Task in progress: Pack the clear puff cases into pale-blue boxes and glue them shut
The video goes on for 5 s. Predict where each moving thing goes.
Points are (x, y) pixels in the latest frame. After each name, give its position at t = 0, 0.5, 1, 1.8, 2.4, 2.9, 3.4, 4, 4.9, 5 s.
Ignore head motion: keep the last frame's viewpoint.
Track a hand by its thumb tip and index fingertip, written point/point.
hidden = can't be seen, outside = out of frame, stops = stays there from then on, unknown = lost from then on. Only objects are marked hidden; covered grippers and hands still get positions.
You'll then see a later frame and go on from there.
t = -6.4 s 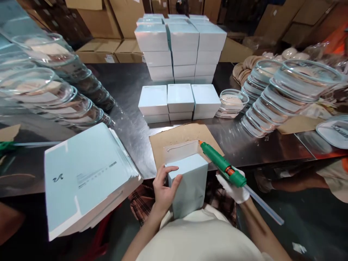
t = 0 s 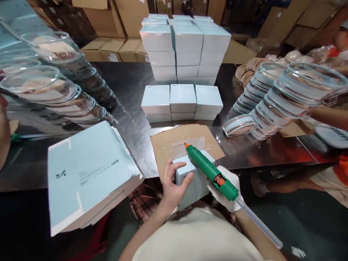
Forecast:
green hot glue gun: (212, 173) (216, 145) (219, 146) stops
pale-blue box: (191, 181) (189, 182) (193, 185) (189, 181) (218, 77) (211, 87) stops
pale-blue box: (87, 173) (87, 173) (87, 173) (87, 173) (87, 173) (87, 173) (183, 172) (176, 185) (195, 175) (192, 175)
left hand: (190, 172)/(185, 166) (181, 173)/(176, 167) (181, 173)/(171, 163) (172, 163)/(169, 163) (172, 178)/(157, 155) unknown
right hand: (205, 179)/(210, 180) (215, 147)/(212, 156) (207, 159)/(196, 153) (209, 183)/(212, 151) (220, 99)/(224, 85) (213, 102)/(214, 89) (224, 152)/(227, 139) (200, 177)/(199, 174) (206, 180)/(207, 158) (208, 177)/(203, 162)

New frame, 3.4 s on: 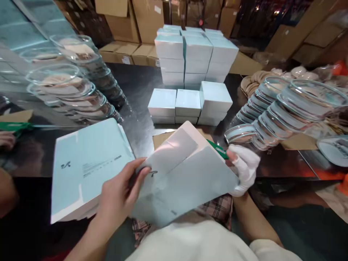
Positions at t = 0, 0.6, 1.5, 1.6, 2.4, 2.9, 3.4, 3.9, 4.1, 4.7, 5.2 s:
green hot glue gun: (219, 150) (219, 150) (219, 150) (219, 150) (221, 154) (215, 185) (222, 170) (213, 151) (217, 152) stops
pale-blue box: (182, 176) (173, 189) (193, 181) (190, 181) (181, 189) (192, 186) (188, 184) (187, 187) (190, 190) (185, 192) (175, 167)
left hand: (144, 172)/(142, 166) (158, 187)/(164, 183) (180, 198)/(179, 184) (177, 199)/(179, 187) (173, 178)/(171, 172) (189, 178)/(186, 171) (181, 181)/(179, 174) (176, 184)/(175, 175) (181, 184)/(177, 174) (171, 177)/(172, 174) (178, 172)/(163, 155)
right hand: (223, 160)/(227, 147) (199, 183)/(197, 179) (204, 186)/(206, 164) (206, 183)/(202, 168) (220, 160)/(223, 166) (206, 189)/(210, 190) (215, 180)/(220, 180) (215, 155)/(215, 157) (200, 165)/(198, 159) (206, 187)/(198, 166) (203, 181)/(200, 182)

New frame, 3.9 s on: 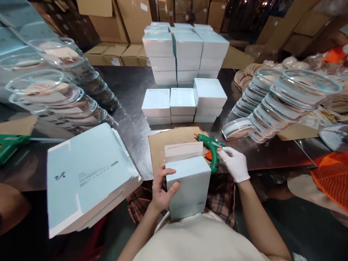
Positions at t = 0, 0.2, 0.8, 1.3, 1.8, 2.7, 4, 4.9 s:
green hot glue gun: (210, 146) (214, 148) (214, 148) (214, 148) (214, 148) (214, 148) (234, 138) (221, 165)
pale-blue box: (188, 185) (193, 187) (185, 186) (180, 164) hidden hidden (185, 174) (191, 179)
left hand: (176, 183)/(174, 174) (181, 183)/(176, 173) (170, 177)/(171, 173) (177, 171)/(160, 155) unknown
right hand: (213, 150)/(214, 153) (198, 162)/(196, 156) (206, 183)/(197, 163) (203, 178)/(201, 179) (233, 131)/(235, 118) (238, 167)/(207, 147) (223, 154)/(229, 155) (216, 176)/(220, 175)

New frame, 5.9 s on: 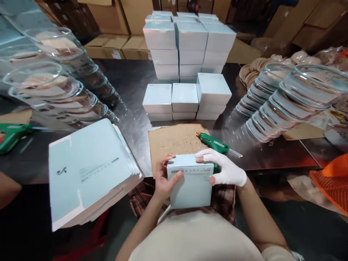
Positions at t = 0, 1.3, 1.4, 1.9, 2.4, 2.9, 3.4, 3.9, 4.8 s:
green hot glue gun: (214, 144) (214, 144) (214, 144) (214, 144) (214, 144) (214, 144) (214, 144) (214, 144) (245, 154)
pale-blue box: (190, 181) (186, 84) stops
pale-blue box: (87, 170) (87, 170) (87, 170) (130, 178) (181, 187) (176, 205) (188, 186) (193, 184) (191, 181)
right hand: (209, 182)/(197, 164) (189, 95)/(188, 87) (189, 97)/(189, 86) (211, 162)/(209, 152) (208, 184)/(202, 173) (204, 202)/(188, 208) unknown

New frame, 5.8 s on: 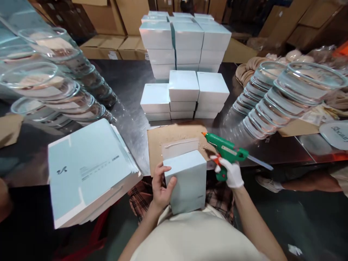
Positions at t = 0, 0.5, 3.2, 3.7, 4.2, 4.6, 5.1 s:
green hot glue gun: (226, 150) (213, 141) (213, 141) (213, 141) (213, 141) (214, 144) (238, 142)
pale-blue box: (186, 180) (192, 183) (199, 150) (194, 156) (182, 158) (182, 156) (188, 173)
clear puff case: (315, 80) (315, 80) hidden (189, 160) hidden hidden hidden
left hand: (173, 177)/(169, 170) (175, 180)/(173, 172) (194, 169)/(175, 147) (181, 179)/(173, 155) (172, 179)/(166, 166) (181, 177)/(171, 161) (179, 170)/(174, 163)
right hand: (217, 155)/(213, 159) (199, 156)/(196, 150) unknown

